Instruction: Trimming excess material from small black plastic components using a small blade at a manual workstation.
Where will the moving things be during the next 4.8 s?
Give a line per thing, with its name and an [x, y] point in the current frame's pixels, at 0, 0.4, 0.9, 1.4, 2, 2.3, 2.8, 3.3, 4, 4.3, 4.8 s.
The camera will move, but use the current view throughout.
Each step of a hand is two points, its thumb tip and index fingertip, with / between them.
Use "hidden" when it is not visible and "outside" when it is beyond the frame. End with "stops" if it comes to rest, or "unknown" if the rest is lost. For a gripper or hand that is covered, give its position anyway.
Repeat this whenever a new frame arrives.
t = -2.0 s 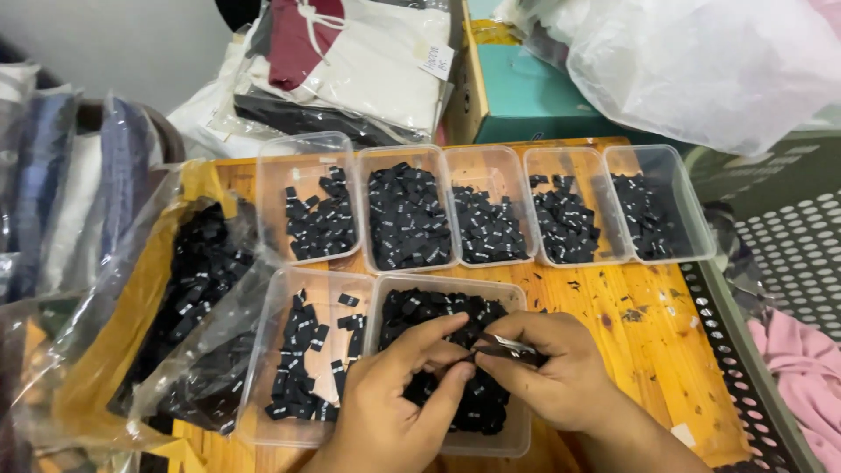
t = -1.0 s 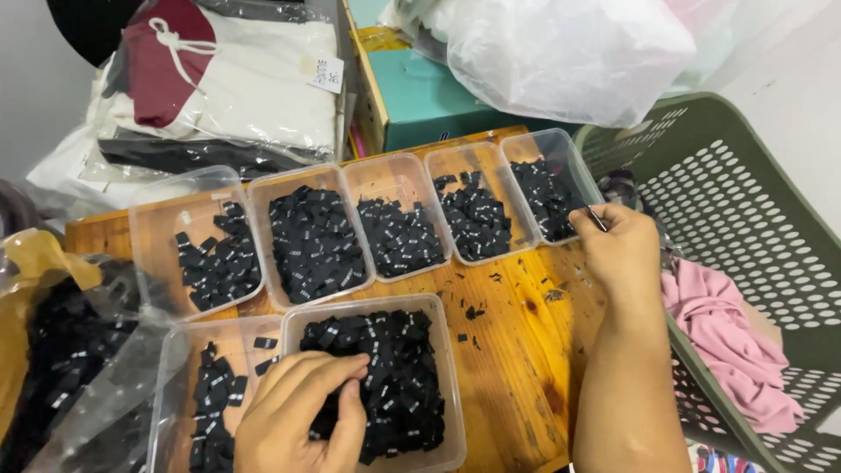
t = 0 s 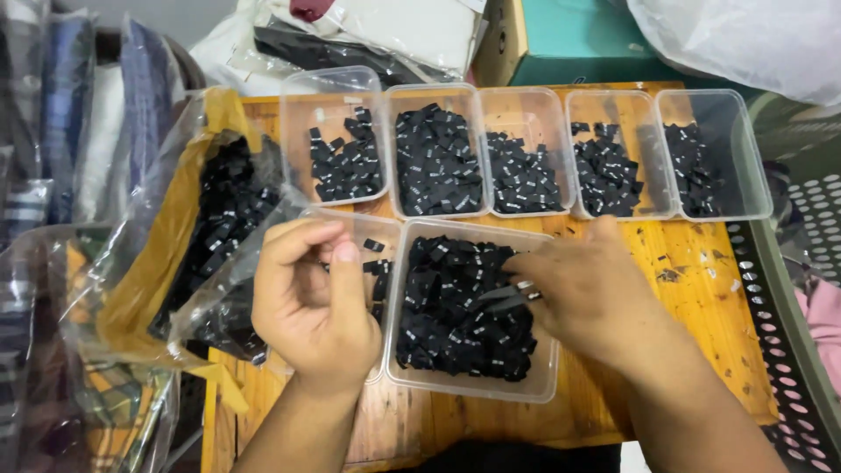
black thread snips: [515, 293] [467, 342] [497, 286] [549, 276] [563, 279] [544, 285] [479, 289] stops
small black tag: hidden hidden [444, 297] [481, 286] [483, 283] [482, 279] [442, 264] [448, 274] stops
left hand: [341, 242]/[339, 234] [325, 241]/[318, 232] [378, 256]/[389, 248] [467, 288]/[471, 287] [471, 290]/[472, 278] [466, 285]/[475, 277] [433, 269]/[434, 261] [438, 275]/[442, 269] stops
right hand: [543, 293]/[509, 268] [491, 325]/[434, 309] [450, 305]/[448, 300] [488, 299]/[481, 282] [498, 288]/[495, 289] [493, 289]/[487, 271] [479, 310]/[467, 298] stops

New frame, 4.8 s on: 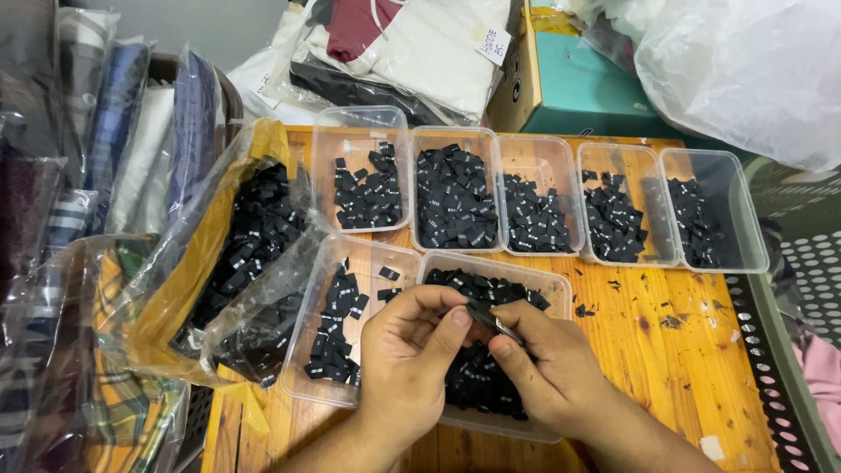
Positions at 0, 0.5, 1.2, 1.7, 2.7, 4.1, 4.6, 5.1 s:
black thread snips: [499, 326] [498, 328] [497, 328] [497, 326] [498, 329] [557, 271] [541, 293] [543, 328]
small black tag: [473, 307] [472, 308] [470, 308] [469, 308] [470, 312] [502, 325] [499, 316] [504, 358]
left hand: [462, 312]/[464, 304] [463, 314]/[463, 306] [460, 311]/[461, 306] [459, 310]/[460, 305] [467, 317]/[467, 309] [494, 338]/[492, 320] [491, 338]/[499, 319] [502, 367]/[488, 367]
right hand: [498, 344]/[480, 329] [498, 346]/[479, 328] [497, 346]/[480, 328] [496, 343]/[481, 328] [498, 344]/[482, 327] [541, 292]/[540, 301] [516, 311]/[507, 310] [518, 351]/[510, 345]

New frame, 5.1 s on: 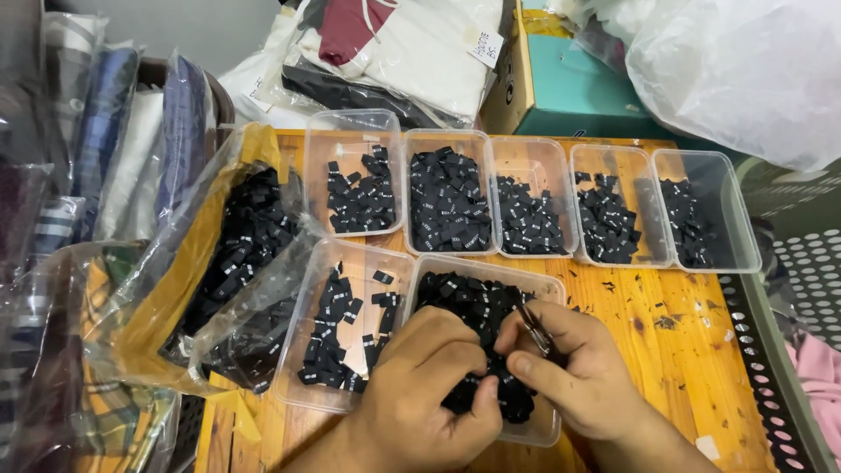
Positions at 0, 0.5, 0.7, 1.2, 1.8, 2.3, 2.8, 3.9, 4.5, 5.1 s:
black thread snips: [536, 331] [551, 328] [537, 327] [489, 342] stops
small black tag: [497, 363] [495, 336] [483, 325] [457, 325] [460, 327] [461, 327] stops
left hand: [494, 373]/[481, 372] [498, 349]/[497, 328] [473, 336]/[474, 326] [448, 330]/[451, 330] [453, 336]/[453, 332] [454, 334]/[454, 334] [453, 334]/[457, 330] [457, 334]/[457, 331] [456, 332]/[456, 332] [459, 332]/[461, 338]
right hand: [511, 354]/[504, 348] [508, 335]/[508, 338] [511, 340]/[501, 316] [495, 362]/[479, 353] [493, 363]/[477, 346] [492, 362]/[475, 345] [492, 359]/[476, 345] [493, 356]/[478, 347] [495, 356]/[479, 356] [495, 354]/[481, 357]

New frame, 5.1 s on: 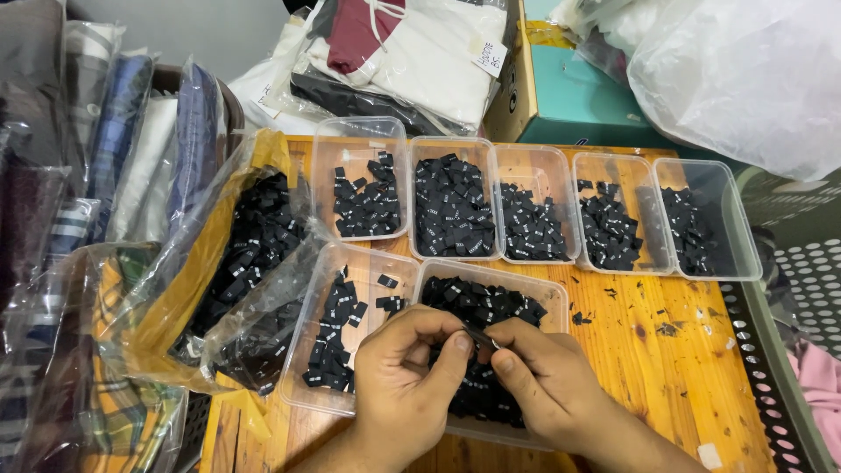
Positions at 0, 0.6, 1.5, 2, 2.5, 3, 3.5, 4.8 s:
black thread snips: [489, 342] [533, 329] [772, 267] [672, 275] [626, 316] [590, 344] [637, 343] [555, 344]
small black tag: [470, 332] [494, 333] hidden hidden hidden hidden hidden hidden
left hand: [463, 334]/[465, 340] [490, 350]/[485, 321] [455, 323]/[460, 307] [427, 316]/[429, 304] [417, 312]/[419, 296] [449, 333]/[459, 329] [418, 364]/[426, 368] [493, 336]/[503, 325]
right hand: [499, 357]/[484, 360] [513, 341]/[504, 331] [750, 254]/[743, 261] [652, 270]/[646, 244] [619, 326]/[611, 311] [603, 350]/[592, 329] [618, 341]/[616, 337] [525, 350]/[517, 337]

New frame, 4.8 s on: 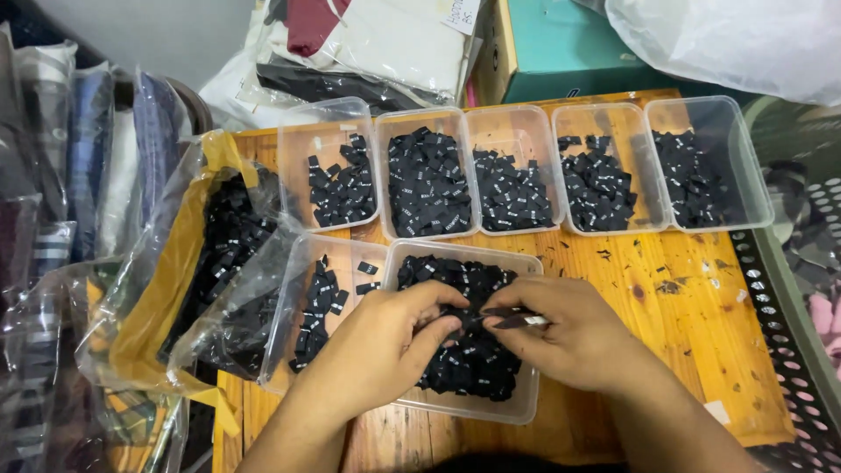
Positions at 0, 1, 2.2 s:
black thread snips: [523, 321] [541, 336] [545, 329]
small black tag: [472, 318] [477, 314] [475, 289]
left hand: [452, 320]/[465, 307] [457, 322]/[467, 320] [451, 323]/[462, 287]
right hand: [492, 328]/[485, 316] [497, 320]/[487, 319] [510, 305]/[490, 291]

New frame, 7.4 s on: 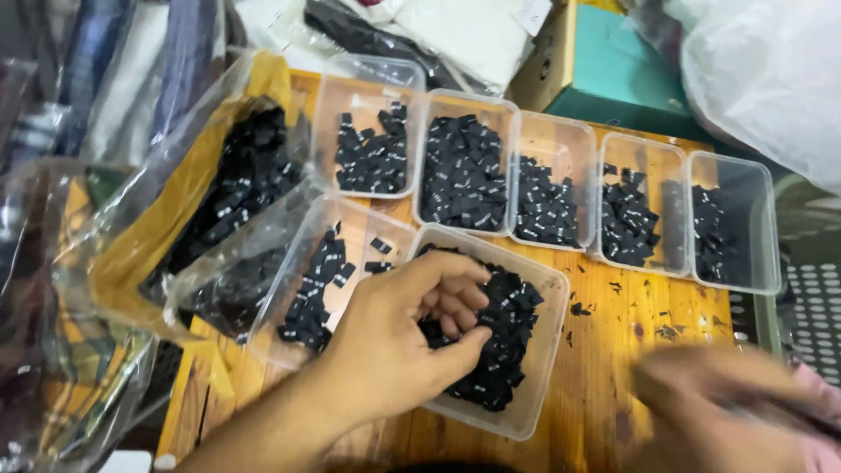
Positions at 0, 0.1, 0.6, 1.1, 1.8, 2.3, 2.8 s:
black thread snips: [775, 413] [632, 349] [598, 358] [549, 343] [542, 334] [535, 336] [533, 337]
small black tag: hidden hidden [513, 341] [506, 319] [494, 304] stops
left hand: [483, 336]/[491, 283] [487, 340]/[492, 290] [518, 348]/[522, 323] [495, 320]/[501, 317] [482, 307]/[485, 298] [480, 311]/[489, 299] [484, 318]/[489, 305]
right hand: [614, 368]/[627, 352] [563, 349]/[562, 330] [521, 349]/[519, 343] [576, 351]/[537, 313] [546, 346]/[535, 311] [537, 350]/[534, 314] [533, 351]/[531, 312]

